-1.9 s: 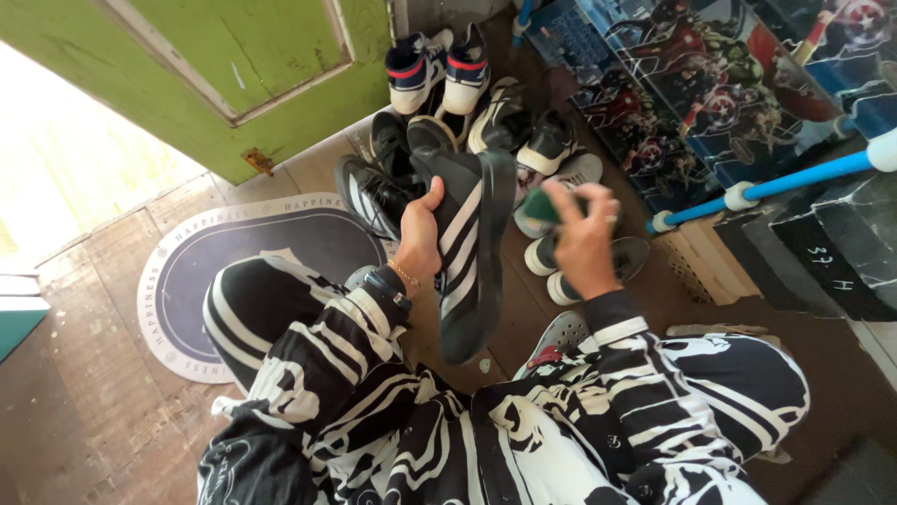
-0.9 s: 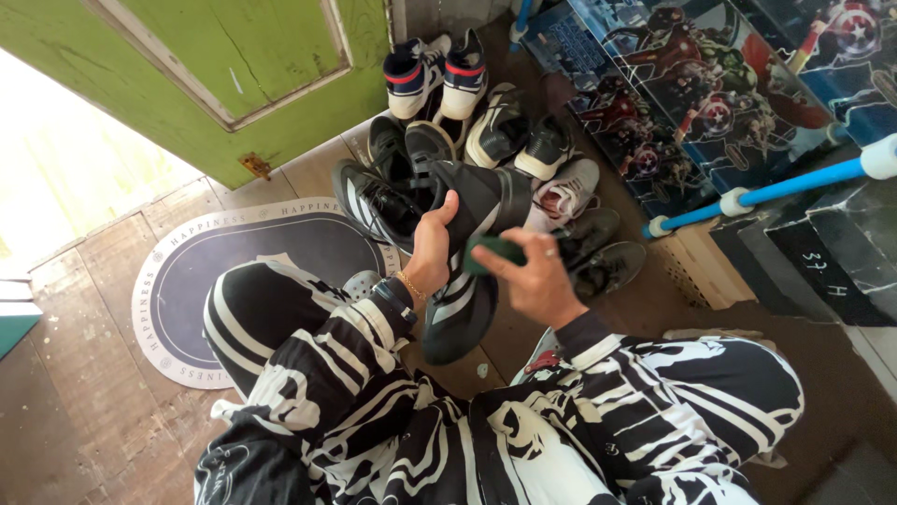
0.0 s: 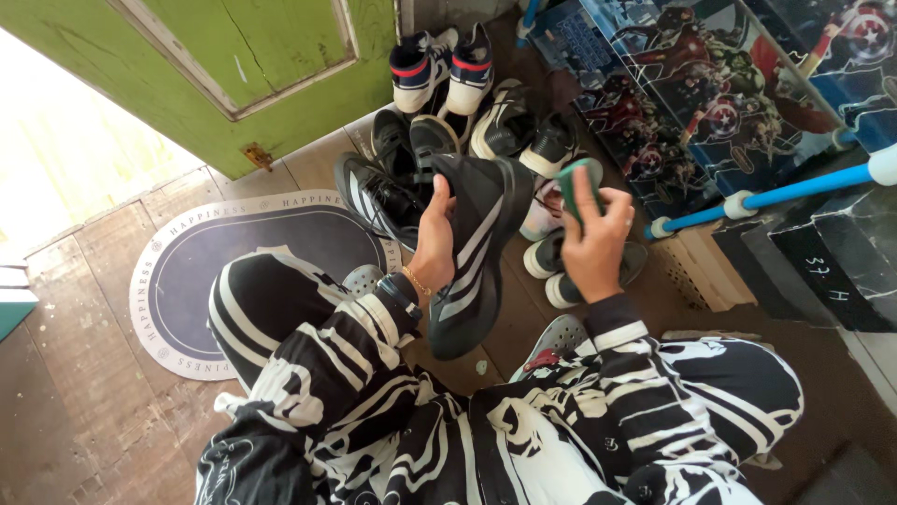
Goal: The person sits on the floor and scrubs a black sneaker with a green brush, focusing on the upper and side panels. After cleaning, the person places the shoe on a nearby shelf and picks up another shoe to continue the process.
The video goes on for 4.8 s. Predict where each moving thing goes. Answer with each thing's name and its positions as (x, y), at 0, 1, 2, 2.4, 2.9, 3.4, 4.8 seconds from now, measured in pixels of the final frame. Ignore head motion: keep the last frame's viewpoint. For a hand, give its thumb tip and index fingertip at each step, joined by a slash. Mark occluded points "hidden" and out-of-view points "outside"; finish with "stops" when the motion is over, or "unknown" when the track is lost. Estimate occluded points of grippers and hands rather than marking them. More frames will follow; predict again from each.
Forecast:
green shoe brush: (576, 194) (495, 220) (502, 216) (555, 194) (504, 226) (485, 237) (534, 202)
left hand: (439, 179)/(484, 191) (440, 187)/(476, 203) (440, 184)/(484, 199) (441, 187)/(478, 202) (447, 183)/(469, 200) (441, 185)/(477, 202) (460, 192)/(498, 197)
right hand: (563, 215)/(571, 172) (497, 253)/(488, 212) (505, 250)/(514, 200) (547, 214)/(562, 163) (502, 255)/(497, 216) (482, 268)/(483, 221) (529, 229)/(531, 182)

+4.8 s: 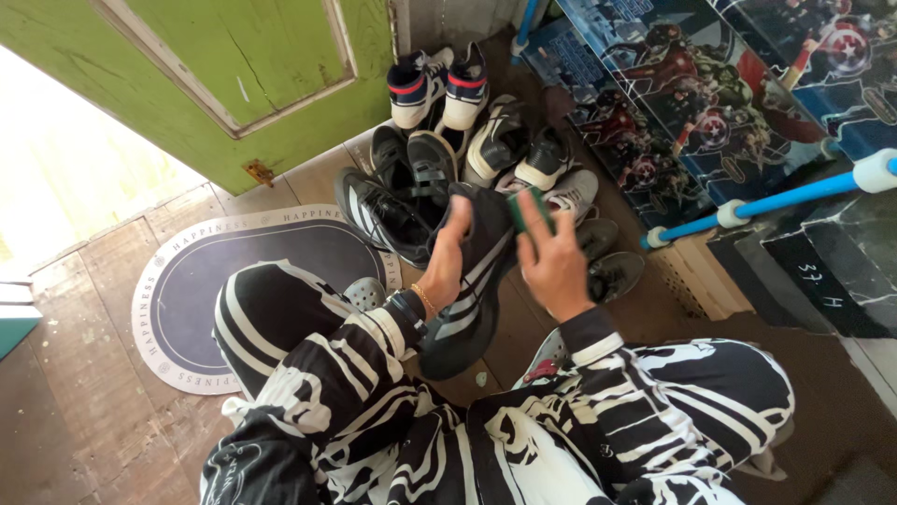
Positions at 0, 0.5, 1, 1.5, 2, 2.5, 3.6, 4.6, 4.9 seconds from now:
black sneaker with white stripes: (476, 267) (486, 234) (477, 232) (476, 231) (488, 239) (488, 242) (463, 237) (471, 233) (462, 235)
green shoe brush: (528, 212) (514, 226) (504, 239) (506, 232) (537, 205) (539, 206) (531, 210) (547, 206) (497, 236)
left hand: (456, 203)/(494, 207) (503, 269)/(511, 243) (499, 271)/(506, 231) (500, 271)/(508, 238) (501, 276)/(502, 236) (497, 282)/(507, 237) (483, 280)/(498, 248) (486, 281)/(500, 242) (486, 274)/(498, 249)
right hand: (524, 238)/(525, 193) (510, 254)/(507, 215) (504, 267)/(498, 228) (508, 263)/(509, 220) (536, 233)/(544, 188) (535, 230)/(540, 186) (531, 235)/(532, 192) (540, 232)/(536, 194) (504, 264)/(499, 224)

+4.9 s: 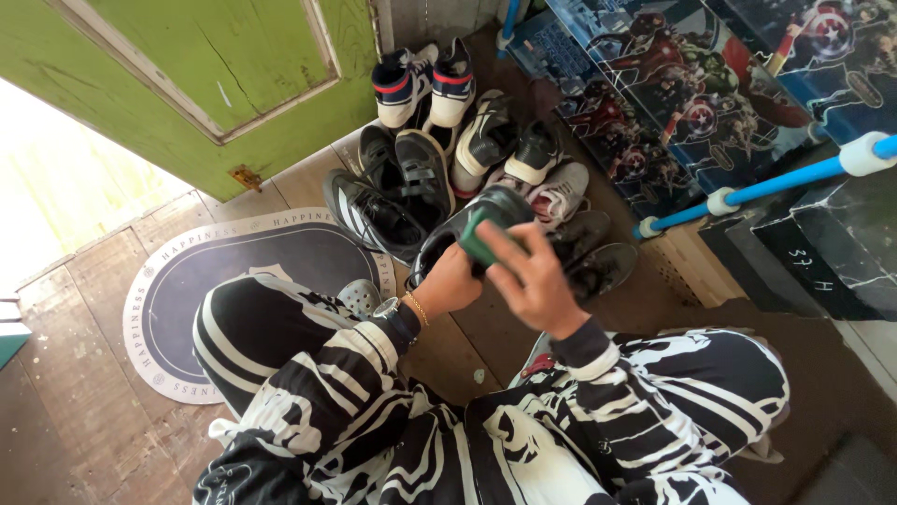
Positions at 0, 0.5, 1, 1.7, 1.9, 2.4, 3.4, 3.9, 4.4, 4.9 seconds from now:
black sneaker with white stripes: (451, 236) (472, 232) (464, 228) (489, 244) (488, 247) (459, 228) (435, 209) (435, 209) (434, 208) (444, 217)
green shoe brush: (484, 238) (516, 203) (521, 218) (543, 204) (526, 212) (552, 204) (542, 202) (527, 210) (502, 229) (497, 227)
left hand: (476, 275)/(488, 249) (478, 270)/(482, 229) (470, 259)/(471, 222) (474, 239)/(484, 236) (485, 259)/(495, 249) (482, 254)/(477, 254) (474, 268)/(485, 248) (474, 275)/(487, 251) (474, 274)/(483, 255) (481, 271)/(495, 246)
right hand: (493, 267)/(485, 227) (515, 234)/(520, 190) (514, 243)/(505, 203) (543, 221)/(553, 181) (528, 233)/(533, 192) (547, 226)/(548, 183) (543, 226)/(528, 191) (529, 233)/(514, 197) (508, 255)/(493, 224) (510, 261)/(507, 215)

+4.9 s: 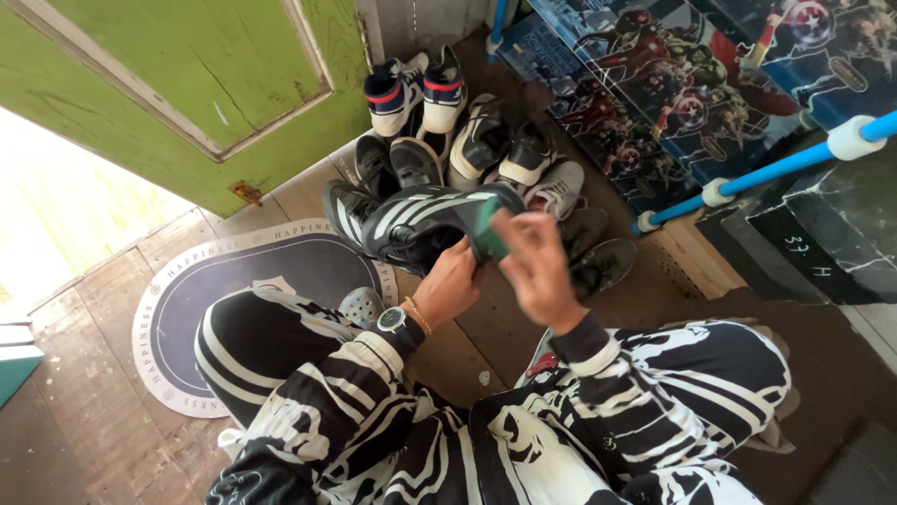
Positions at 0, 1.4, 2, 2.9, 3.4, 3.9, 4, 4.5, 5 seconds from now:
black sneaker with white stripes: (437, 222) (438, 220) (470, 241) (462, 227) (463, 230) (461, 234) (459, 235) (440, 240) (437, 238)
green shoe brush: (489, 229) (510, 215) (512, 215) (520, 198) (543, 205) (521, 210) (534, 209) (520, 211) (515, 210)
left hand: (476, 273)/(489, 248) (469, 235)/(466, 226) (464, 229)/(470, 216) (469, 237)/(474, 220) (474, 248)/(479, 225) (473, 252)/(474, 240) (470, 253)/(472, 240) (473, 264)/(473, 259) (460, 276)/(472, 262)
right hand: (503, 262)/(497, 216) (503, 244)/(498, 206) (513, 244)/(503, 211) (522, 227)/(528, 185) (537, 226)/(532, 191) (519, 235)/(513, 200) (530, 225)/(525, 192) (520, 233)/(511, 201) (517, 228)/(506, 203)

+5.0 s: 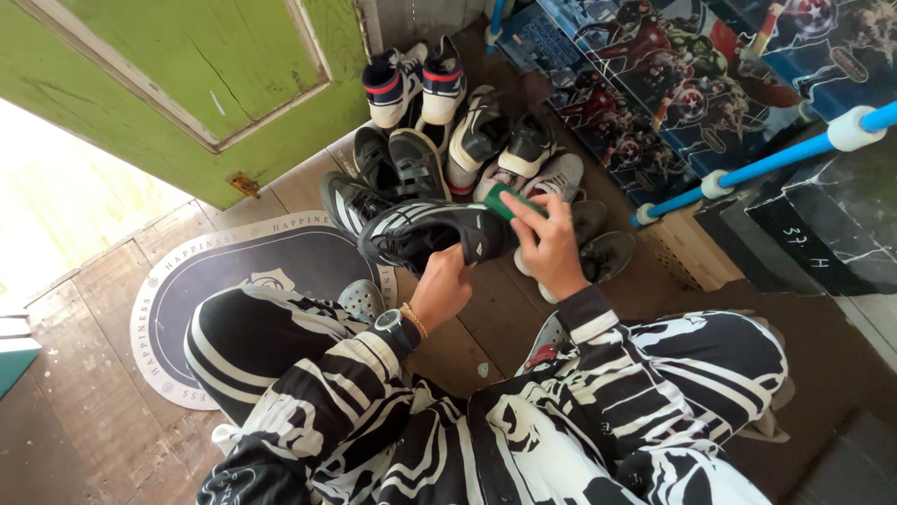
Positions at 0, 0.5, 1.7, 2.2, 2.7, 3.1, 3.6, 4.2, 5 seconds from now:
black sneaker with white stripes: (436, 233) (432, 230) (456, 222) (475, 254) (475, 262) (466, 252) (466, 199) (480, 209) (512, 198)
green shoe brush: (514, 205) (489, 218) (508, 197) (540, 191) (543, 203) (493, 224) (547, 222) (484, 273) (500, 242)
left hand: (460, 271)/(472, 257) (465, 264)/(479, 245) (470, 238)/(470, 213) (464, 246)/(468, 211) (462, 251)/(466, 217) (445, 206)/(456, 202) (384, 209)/(396, 199) (408, 237)/(412, 223) (432, 221)/(446, 213)
right hand: (516, 223)/(505, 197) (499, 243)/(494, 210) (513, 226)/(517, 187) (535, 210)/(547, 166) (536, 224)/(546, 178) (491, 248)/(484, 216) (542, 232)/(540, 200) (480, 286)/(485, 250) (497, 263)/(503, 239)

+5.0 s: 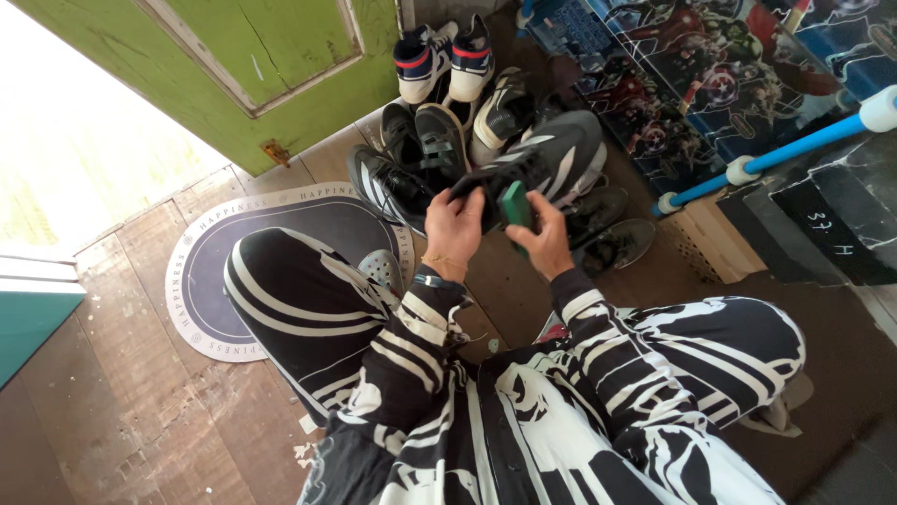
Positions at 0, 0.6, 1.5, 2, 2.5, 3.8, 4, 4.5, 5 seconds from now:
black sneaker with white stripes: (530, 171) (587, 159) (831, 26) outside outside outside outside outside outside
green shoe brush: (516, 210) (603, 176) (890, 90) outside outside outside outside outside outside
left hand: (449, 191)/(463, 183) (536, 215)/(518, 170) (717, 128)/(682, 96) (831, 76)/(784, 44) outside outside outside outside outside
right hand: (511, 231)/(519, 208) (597, 186)/(594, 171) (867, 103)/(894, 54) outside outside outside outside outside outside

